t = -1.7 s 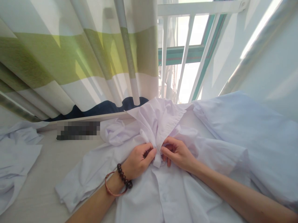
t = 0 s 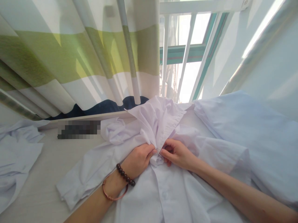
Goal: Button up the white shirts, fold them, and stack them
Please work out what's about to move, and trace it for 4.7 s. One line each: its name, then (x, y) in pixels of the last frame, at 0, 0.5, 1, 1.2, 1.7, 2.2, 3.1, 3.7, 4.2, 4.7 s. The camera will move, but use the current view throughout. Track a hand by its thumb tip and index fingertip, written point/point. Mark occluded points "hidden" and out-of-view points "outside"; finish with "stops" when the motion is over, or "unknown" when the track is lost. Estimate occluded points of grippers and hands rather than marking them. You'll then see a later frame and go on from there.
left hand: (155, 151)/(152, 159) (155, 151)/(153, 159) (155, 152)/(154, 159) (154, 153)/(154, 159) (156, 151)/(153, 152) (153, 150)/(157, 150) stops

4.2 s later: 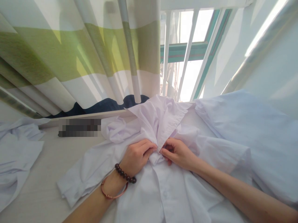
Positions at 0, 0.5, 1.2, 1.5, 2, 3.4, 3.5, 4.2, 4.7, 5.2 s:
left hand: (154, 149)/(156, 150) (155, 149)/(157, 150) (155, 152)/(156, 151) (154, 150)/(156, 151) (155, 149)/(156, 151) (156, 149)/(155, 152) (156, 149)/(155, 152) (156, 151)/(155, 155) (156, 152)/(155, 156) (154, 142)/(152, 148)
right hand: (160, 152)/(160, 153) (160, 151)/(161, 154) (160, 151)/(160, 155) (159, 151)/(159, 156) (160, 150)/(159, 154) (159, 148)/(161, 153) (159, 148)/(161, 153) (156, 141)/(162, 150) (156, 141)/(161, 146) (158, 139)/(161, 144)

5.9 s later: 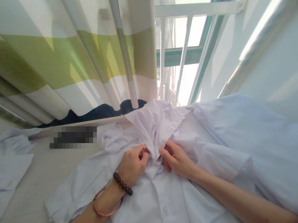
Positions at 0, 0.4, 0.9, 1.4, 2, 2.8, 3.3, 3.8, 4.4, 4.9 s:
white short-sleeved button-up shirt: (160, 181) (162, 183) (162, 185) stops
left hand: (146, 153)/(149, 155) (150, 145)/(146, 148) (155, 158)/(140, 132) (154, 151)/(139, 131) (142, 144)/(144, 134) (156, 159)/(148, 137) (159, 165)/(157, 143) (160, 159)/(155, 153) (158, 158)/(155, 150) (156, 156)/(155, 152)
right hand: (159, 150)/(161, 154) (164, 167)/(162, 170) (163, 156)/(166, 161) (167, 137)/(165, 147) (171, 135)/(168, 144) (159, 156)/(161, 154) (160, 151)/(165, 158) (163, 151)/(164, 148) (159, 160)/(162, 164) (158, 158)/(159, 160)

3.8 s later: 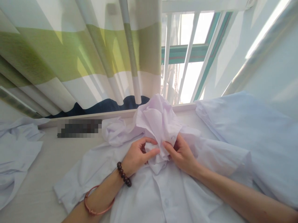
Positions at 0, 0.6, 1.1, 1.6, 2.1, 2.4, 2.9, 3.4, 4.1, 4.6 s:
left hand: (160, 150)/(156, 145) (158, 149)/(155, 142) (156, 147)/(156, 144) (157, 147)/(157, 146) (157, 146)/(156, 144) (157, 148)/(157, 145) (157, 147)/(158, 146) stops
right hand: (163, 142)/(164, 140) (159, 151)/(162, 155) (159, 148)/(159, 151) (159, 148)/(160, 155) (158, 146)/(162, 149) (158, 148)/(161, 151) (160, 146)/(162, 148) (165, 141)/(168, 144) (160, 148)/(162, 150) (166, 147)/(161, 151)

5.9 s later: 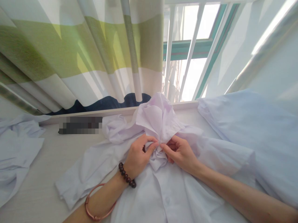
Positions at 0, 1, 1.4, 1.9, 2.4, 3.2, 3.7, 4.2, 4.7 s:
left hand: (157, 143)/(157, 144) (157, 142)/(157, 144) (156, 145)/(157, 145) (157, 147)/(157, 146) (157, 148)/(156, 148) (156, 148)/(158, 146) (155, 149)/(157, 147) (153, 149)/(155, 148) (158, 148)/(158, 149)
right hand: (159, 145)/(164, 148) (162, 147)/(158, 147) (160, 146)/(159, 150) (160, 148)/(160, 151) (160, 150)/(161, 152) (162, 148)/(163, 152) (160, 149)/(162, 153) (159, 150)/(159, 153) (161, 150)/(162, 155)

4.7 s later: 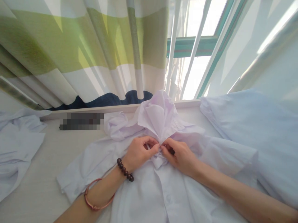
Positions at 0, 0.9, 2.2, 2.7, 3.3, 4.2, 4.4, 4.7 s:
white short-sleeved button-up shirt: (163, 170) (163, 172) (163, 171) (162, 163) (169, 190) (165, 170) (165, 169) (163, 163)
left hand: (159, 145)/(159, 146) (158, 148)/(158, 152) (154, 132)/(152, 143) (149, 137)/(146, 130) (149, 217)/(145, 220) (148, 124)/(146, 122) (145, 117)/(145, 119) (145, 116)/(147, 109)
right hand: (163, 147)/(163, 152) (161, 151)/(163, 154) (168, 133)/(174, 144) (176, 122)/(175, 130) (184, 170)/(187, 171) (173, 109)/(170, 107) (176, 122)/(179, 128) (177, 114)/(175, 108)

